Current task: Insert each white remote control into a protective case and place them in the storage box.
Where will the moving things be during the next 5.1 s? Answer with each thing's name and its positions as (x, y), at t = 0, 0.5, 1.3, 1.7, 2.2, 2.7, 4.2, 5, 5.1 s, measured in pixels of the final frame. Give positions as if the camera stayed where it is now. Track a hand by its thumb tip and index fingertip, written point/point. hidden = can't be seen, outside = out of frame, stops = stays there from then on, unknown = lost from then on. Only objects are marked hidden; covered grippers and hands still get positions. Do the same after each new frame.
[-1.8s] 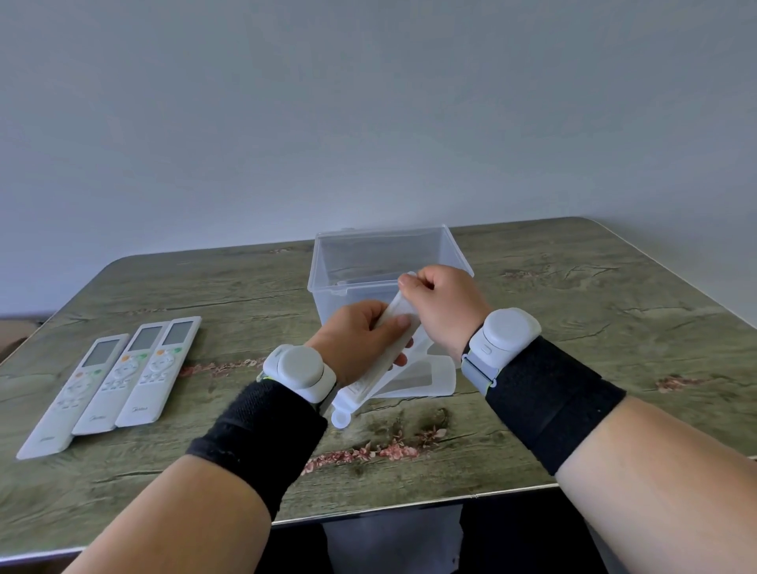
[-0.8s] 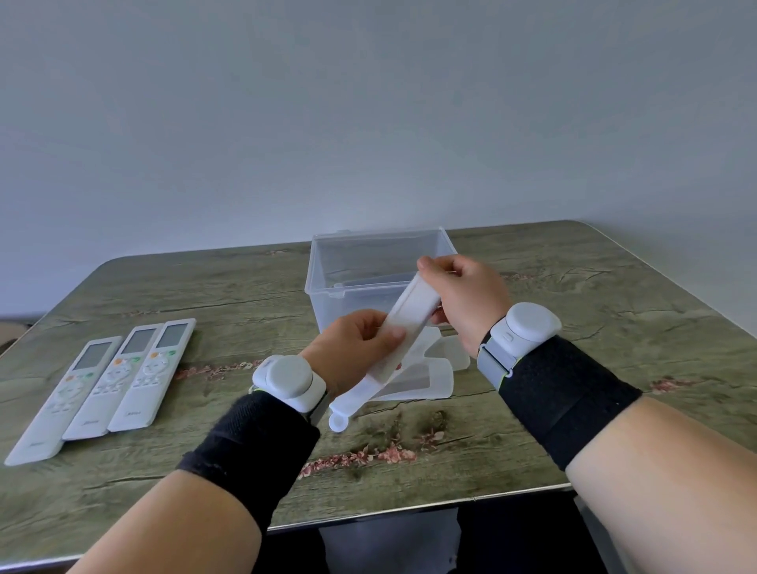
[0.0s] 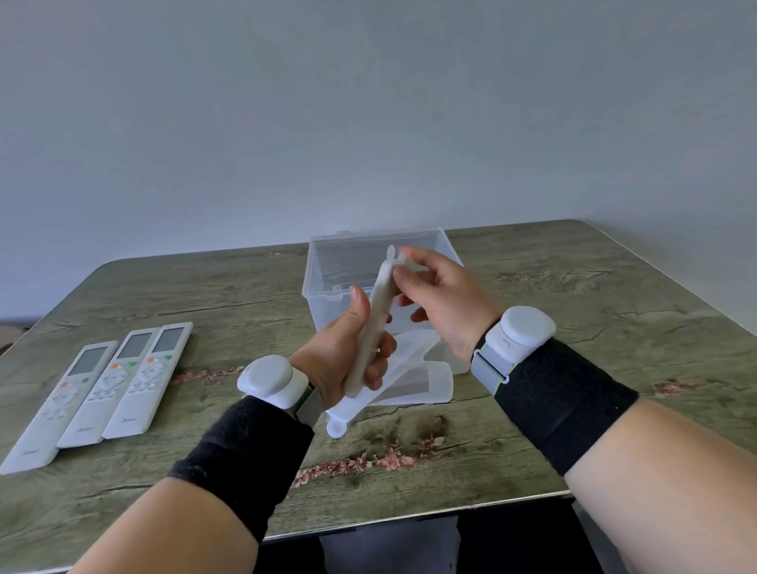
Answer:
white remote in translucent case: (373, 325) (374, 284) (393, 282) (380, 310) (393, 303) stops
white remote control: (149, 379) (149, 379) (149, 379) (149, 379) (149, 379) (149, 379) hidden (171, 372) (174, 372)
translucent protective case with ears: (386, 376) (386, 376) (386, 376) (386, 376) (386, 376) (365, 380) (162, 366) (115, 398) (120, 398)
left hand: (359, 278)/(396, 323) (363, 256)/(387, 274) (309, 218)/(320, 228) (317, 232)/(321, 244) (310, 232)/(313, 240) (288, 278)/(291, 287) (119, 320)/(139, 315) (17, 352)/(78, 354) (18, 349)/(85, 350)
right hand: (395, 264)/(394, 251) (392, 236)/(390, 256) (368, 256)/(372, 266) (367, 289)/(360, 293) (358, 258)/(352, 261) (352, 377)/(340, 346) (161, 311)/(164, 303) (134, 383)/(168, 378) (142, 381)/(173, 381)

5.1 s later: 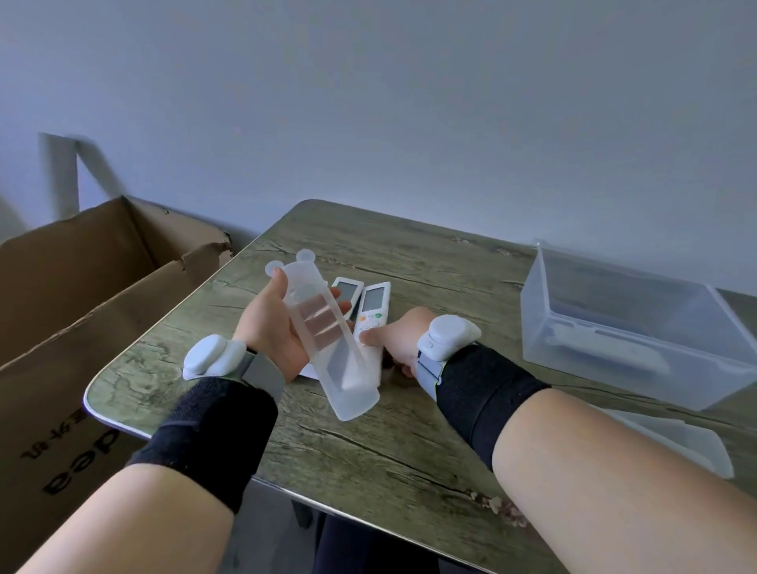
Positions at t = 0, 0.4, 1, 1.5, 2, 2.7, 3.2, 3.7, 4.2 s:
white remote control: (370, 331) (460, 354) (599, 347) (589, 376) (584, 354) (564, 339) (561, 327) (573, 325) (564, 341)
translucent protective case with ears: (330, 340) (383, 346) (548, 361) (581, 340) (604, 364) (591, 348) (583, 334) (594, 331) (586, 348)
left hand: (281, 268)/(320, 286) (332, 273)/(374, 289) (519, 275)/(555, 300) (550, 270)/(592, 273) (562, 284)/(613, 290) (540, 259)/(572, 259) (581, 280)/(592, 310) (629, 357)/(633, 359) (607, 340)/(611, 354)
right hand: (359, 334)/(383, 345) (464, 353)/(469, 348) (623, 379)/(636, 341) (623, 414)/(629, 362) (636, 386)/(638, 335) (618, 418)/(626, 368) (616, 398)/(622, 358) (629, 379)/(632, 359) (675, 375)/(635, 402)

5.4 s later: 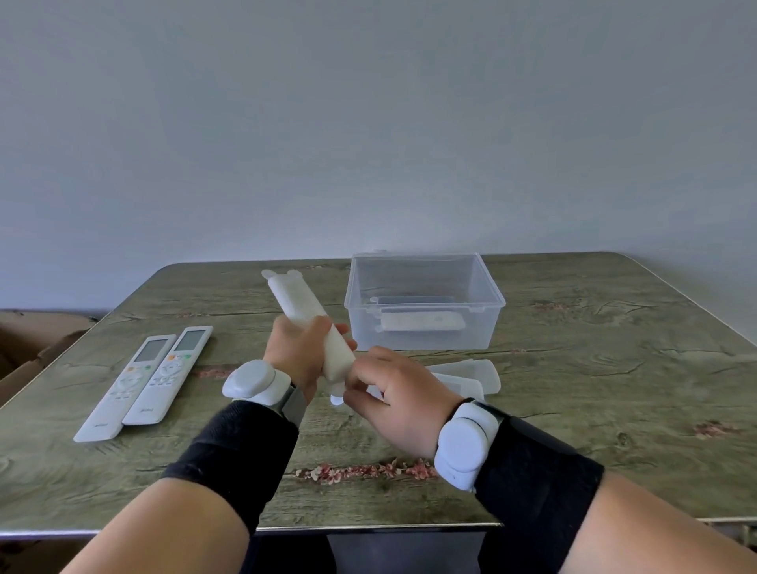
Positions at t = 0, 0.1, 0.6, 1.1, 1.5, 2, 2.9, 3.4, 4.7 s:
white remote control: (312, 324) (315, 320) (323, 320) (356, 330) (386, 337) (407, 328) (410, 352) (415, 357) (422, 334)
translucent protective case with ears: (312, 324) (315, 320) (323, 320) (356, 330) (386, 337) (407, 326) (409, 349) (414, 354) (421, 334)
left hand: (326, 324)/(325, 323) (328, 322)/(323, 316) (338, 316)/(339, 315) (349, 306)/(362, 312) (342, 302)/(372, 308) (363, 358)/(382, 340) (395, 279)/(401, 287) (411, 288)/(414, 293) (432, 320)/(429, 312)
right hand: (344, 390)/(351, 391) (347, 382)/(341, 387) (358, 352)/(344, 357) (380, 327)/(385, 318) (386, 333)/(390, 323) (410, 327)/(412, 315) (417, 277)/(413, 286) (421, 285)/(420, 286) (431, 256)/(431, 266)

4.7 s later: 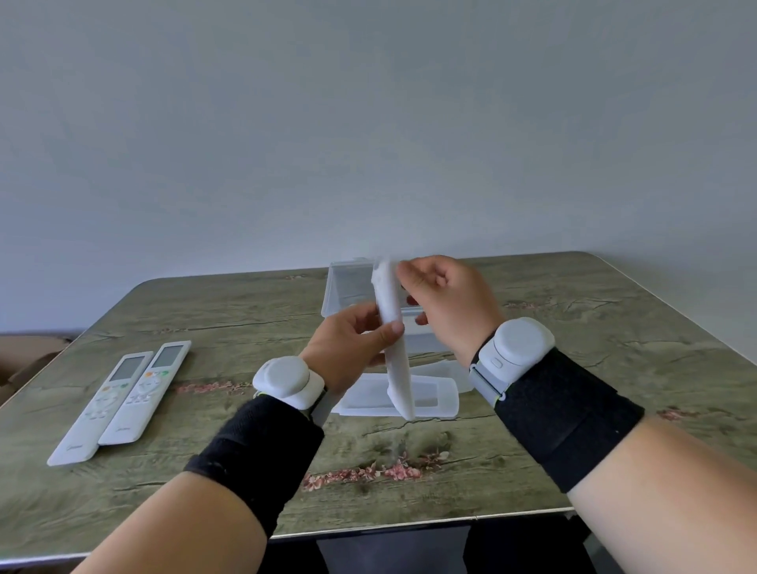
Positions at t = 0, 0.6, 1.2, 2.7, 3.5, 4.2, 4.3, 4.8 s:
white remote control: (394, 337) (382, 260) (387, 276) (397, 303) stops
translucent protective case with ears: (394, 337) (382, 260) (385, 276) (397, 303) stops
translucent protective case with ears: (393, 396) (393, 396) (393, 396) (375, 393) (276, 363) (99, 412) (88, 416) (84, 416)
left hand: (403, 323)/(401, 315) (369, 251)/(368, 255) (324, 268)/(318, 265) (291, 334)/(292, 336) (229, 341)/(262, 350) (73, 382)/(80, 370) (62, 384)/(69, 373) (38, 377)/(84, 382)
right hand: (397, 262)/(399, 272) (378, 278)/(389, 259) (398, 295)/(401, 289) (377, 377)/(375, 361) (270, 341)/(270, 340) (147, 374)/(174, 382) (133, 382)/(168, 394) (133, 389)/(140, 388)

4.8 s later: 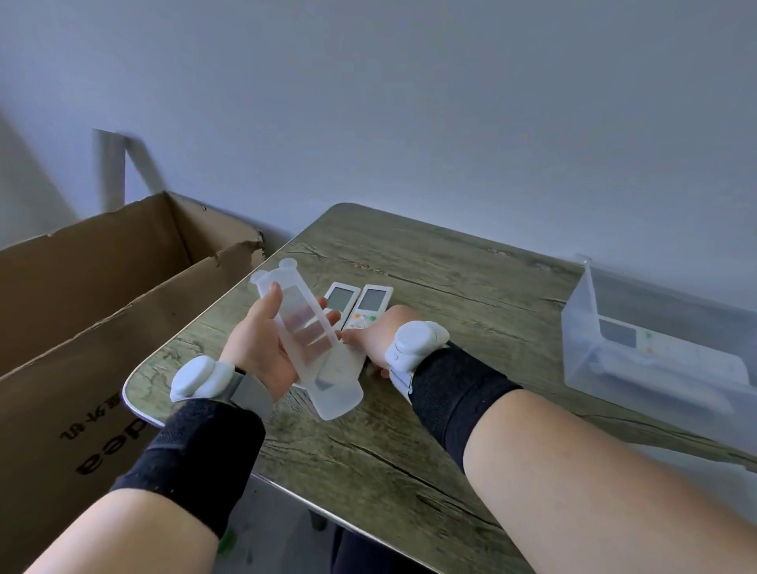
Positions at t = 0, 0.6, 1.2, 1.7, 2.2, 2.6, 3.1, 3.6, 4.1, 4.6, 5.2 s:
white remote control: (361, 330) (501, 362) (657, 392) (661, 402) (639, 380) (648, 377) (621, 357) (631, 359) (629, 371) (627, 375) (617, 381)
translucent protective case with ears: (309, 342) (408, 347) (584, 381) (606, 368) (621, 377) (630, 377) (608, 352) (615, 353) (613, 365) (610, 368) (602, 375)
left hand: (280, 286)/(314, 306) (372, 284)/(415, 302) (566, 307)/(608, 329) (597, 312)/(660, 344) (627, 334)/(628, 341) (608, 329)/(635, 325) (582, 307)/(599, 307) (655, 343)/(645, 350) (641, 363)/(647, 377) (648, 363)/(645, 367) (643, 367)/(642, 383)
right hand: (350, 330)/(361, 335) (485, 357)/(499, 347) (649, 416)/(681, 376) (680, 430)/(686, 381) (679, 414)/(679, 366) (683, 415)/(699, 360) (663, 439)/(675, 393) (667, 428)/(680, 396) (755, 410)/(694, 409) (698, 438)/(706, 490) (637, 458)/(636, 407)

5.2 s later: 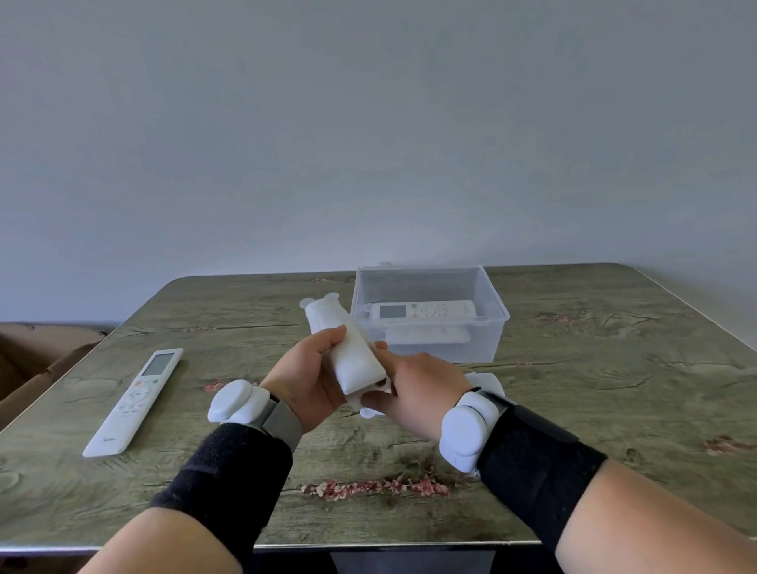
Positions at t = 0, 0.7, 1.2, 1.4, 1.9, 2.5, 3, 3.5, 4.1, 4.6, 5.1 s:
white remote control: (345, 344) (351, 343) (324, 343) (312, 340) (320, 338) (338, 349) (382, 347) (399, 333) (392, 364) (405, 360) (408, 372)
translucent protective case with ears: (345, 344) (351, 343) (324, 343) (312, 340) (320, 338) (338, 349) (382, 346) (399, 332) (392, 362) (405, 357) (408, 369)
left hand: (349, 329)/(367, 340) (356, 330)/(365, 336) (342, 345)/(345, 350) (332, 338)/(335, 343) (336, 332)/(342, 336) (339, 326)/(341, 329) (337, 314)/(373, 335) (354, 356)/(369, 344) (366, 299)/(381, 299) (402, 284)/(414, 301) (402, 302)/(407, 311)
right hand: (357, 391)/(358, 357) (358, 406)/(371, 392) (360, 404)/(375, 404) (347, 405)/(362, 404) (355, 378)/(344, 382) (385, 342)/(389, 334) (382, 355)/(390, 344) (402, 347)/(407, 336) (400, 381)/(403, 371) (426, 289)/(431, 310) (421, 302)/(424, 312)

